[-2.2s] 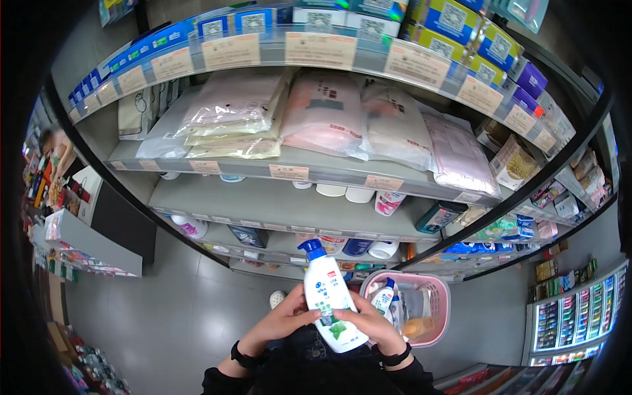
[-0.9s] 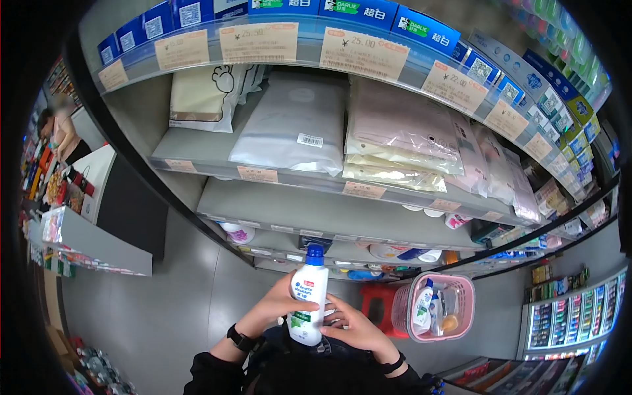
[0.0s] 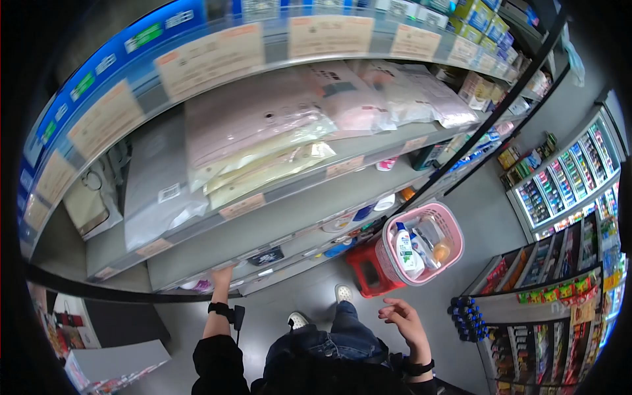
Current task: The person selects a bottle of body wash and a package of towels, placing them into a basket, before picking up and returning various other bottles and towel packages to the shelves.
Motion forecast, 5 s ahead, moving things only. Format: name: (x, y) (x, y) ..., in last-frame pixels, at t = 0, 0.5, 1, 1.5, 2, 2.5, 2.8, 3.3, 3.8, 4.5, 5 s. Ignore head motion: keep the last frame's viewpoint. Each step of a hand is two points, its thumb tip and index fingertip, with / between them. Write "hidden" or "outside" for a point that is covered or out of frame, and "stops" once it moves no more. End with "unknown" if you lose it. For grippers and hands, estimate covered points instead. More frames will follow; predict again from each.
white shampoo bottle with blue pump: (405, 249) (405, 249) (405, 249) (405, 249) (403, 247) (403, 251) (408, 248) (344, 284) (249, 301) (231, 270) hidden
left hand: (238, 262)/(223, 252) (233, 263)/(220, 253) (222, 263)/(213, 256) (269, 299)/(266, 295) (295, 295)/(290, 291) (321, 284)/(315, 280) (333, 282)/(328, 275) (336, 288)/(327, 272) (253, 299)/(237, 292) (241, 277)/(230, 267) (243, 262)/(224, 255)
right hand: (388, 312)/(385, 301) (414, 300)/(411, 292) (416, 285)/(417, 279) (401, 256)/(412, 249) (400, 252)/(401, 252) (402, 252)/(406, 248) (409, 249)/(408, 243) (348, 283)/(343, 276) (337, 296)/(327, 283) (391, 292)/(387, 286) (402, 274)/(398, 267)

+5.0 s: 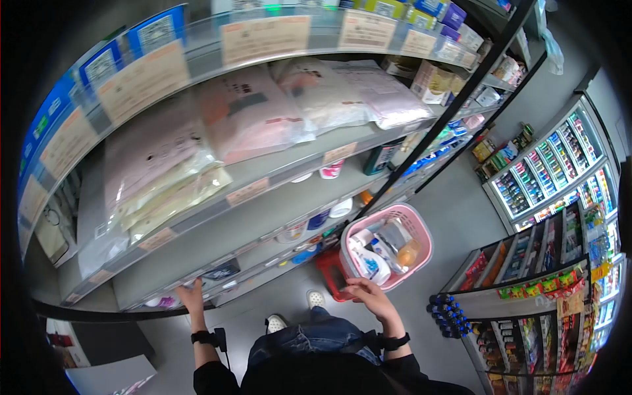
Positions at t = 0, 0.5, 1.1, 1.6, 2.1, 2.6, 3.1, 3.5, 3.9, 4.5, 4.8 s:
gray towel in plastic package: (393, 235) (393, 235) (391, 234) (388, 228) (356, 263) (312, 301) (260, 324) (212, 349) (111, 332) (109, 315) (123, 212)
left hand: (198, 279)/(180, 272) (201, 294)/(189, 292) (233, 307)/(228, 303) (258, 301)/(252, 295) (324, 289)/(296, 267) (300, 313)/(279, 292) (241, 343)/(238, 323) (200, 380)/(201, 361) (182, 393)/(182, 376) (176, 388)/(176, 371) (176, 384)/(176, 368)
right hand: (352, 289)/(348, 281) (365, 273)/(366, 269) (383, 249)/(393, 237) (392, 230)/(394, 222) (394, 257)/(377, 243) (368, 324)/(353, 314) (320, 335)/(298, 333) (260, 378)/(267, 369) (151, 365)/(135, 381) (158, 364)/(149, 388) (147, 220)/(105, 213)

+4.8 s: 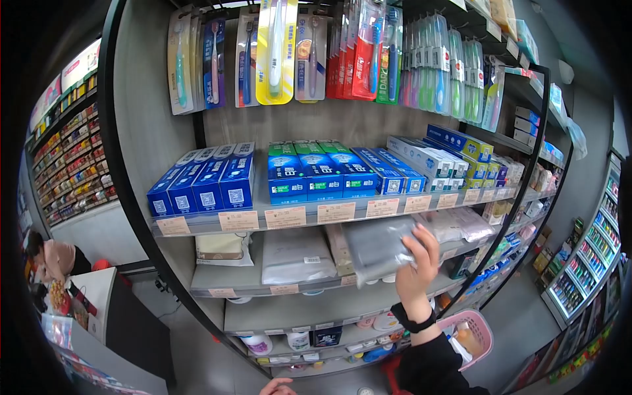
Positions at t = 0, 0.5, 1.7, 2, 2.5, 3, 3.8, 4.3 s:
gray towel in plastic package: (380, 247) (361, 233) (371, 226) stops
amber bottle: (467, 340) (467, 340) (467, 340) (467, 340) (469, 334) (476, 323) (441, 333) (427, 344)
left hand: (286, 392)/(291, 381) (289, 394)/(295, 382) (396, 346)/(394, 346) (419, 340)/(417, 339) (419, 338)/(417, 337) (427, 337)/(425, 336) (457, 345)/(437, 332) (432, 361)/(415, 345)
right hand: (402, 251)/(405, 238) (392, 228)/(386, 214) (456, 342)/(454, 339) (469, 340)/(473, 329) (469, 338)/(469, 327) (479, 327)/(483, 312) (453, 333)/(441, 317) (430, 347)/(427, 327)

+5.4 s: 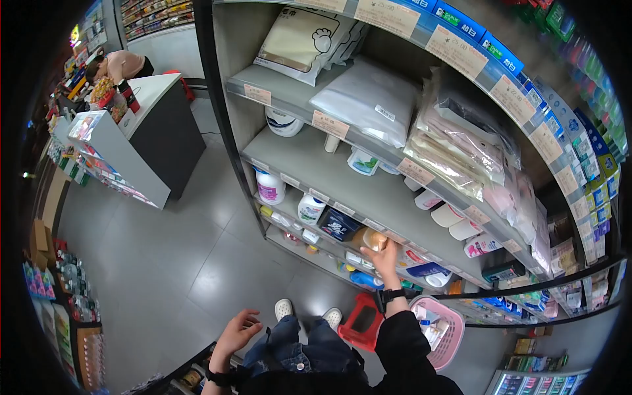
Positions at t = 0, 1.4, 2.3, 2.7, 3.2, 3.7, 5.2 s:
amber bottle: (371, 240) (358, 241) stops
white body wash bottle with blue cap: hidden (423, 336) (423, 327) (426, 301) (394, 290) (377, 277) hidden
left hand: (261, 326)/(258, 315) (364, 302)/(364, 298) (410, 282)/(409, 283) (422, 280)/(423, 273) (409, 290)/(409, 269) (404, 290)/(394, 257) (404, 187)/(396, 176)
right hand: (362, 248)/(382, 231) (425, 329)/(436, 325) (432, 335)/(432, 324) (442, 320)/(440, 294) (413, 307)/(408, 286) (393, 309)/(403, 274) (450, 337)/(455, 330)

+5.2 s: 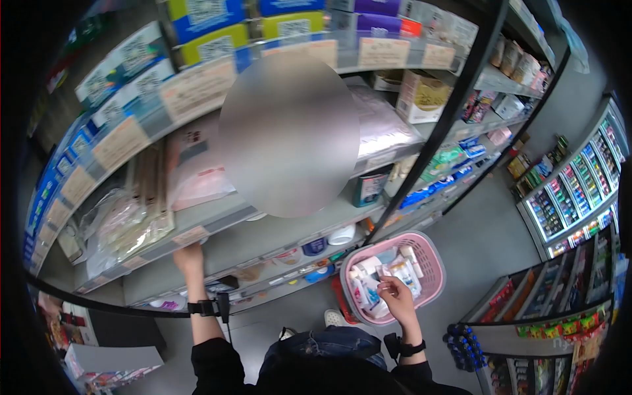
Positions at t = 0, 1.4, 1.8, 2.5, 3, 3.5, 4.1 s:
pink towel packages with floral print: hidden hidden hidden (377, 288) (398, 272) (338, 291) (290, 305)
left hand: (195, 232)/(186, 230) (243, 334)/(241, 333) (252, 326)/(251, 326) (247, 338)/(247, 338) (289, 304)/(287, 302) (324, 307)/(325, 288) (264, 329)/(268, 299)
right hand: (379, 293)/(381, 280) (377, 269)/(378, 265) (378, 271)/(382, 265) (378, 271)/(379, 272) (398, 274)/(402, 275) (323, 348)/(324, 340) (325, 320)/(338, 303)

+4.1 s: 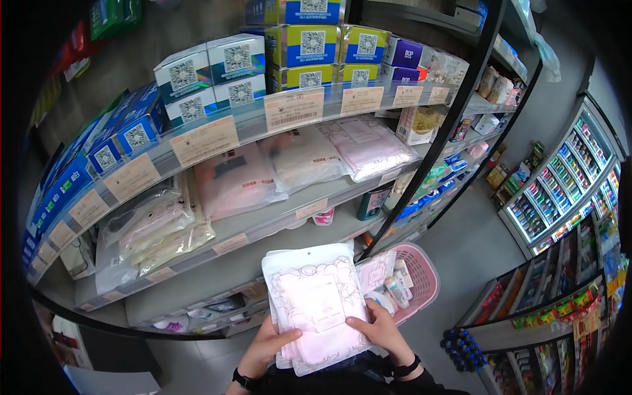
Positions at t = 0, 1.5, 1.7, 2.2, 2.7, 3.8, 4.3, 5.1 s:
pink towel packages with floral print: (316, 308) (323, 296) (342, 244) (384, 135) stops
pink towel package with floral print: (375, 271) (375, 271) (375, 271) (375, 271) (375, 271) (376, 269) (382, 271) (364, 297)
left hand: (299, 330)/(296, 304) (320, 347)/(314, 314) (322, 345)/(321, 318) (278, 350)/(274, 332) (280, 347)/(277, 331) (309, 327)/(307, 319) (313, 335)/(310, 328) (344, 335)/(336, 315)
right hand: (351, 317)/(359, 302) (364, 320)/(362, 291) (398, 273)/(393, 243) (403, 131)/(392, 137) (425, 187)/(421, 178) (371, 273)/(367, 257) (380, 273)/(379, 268) (398, 266)/(391, 254)

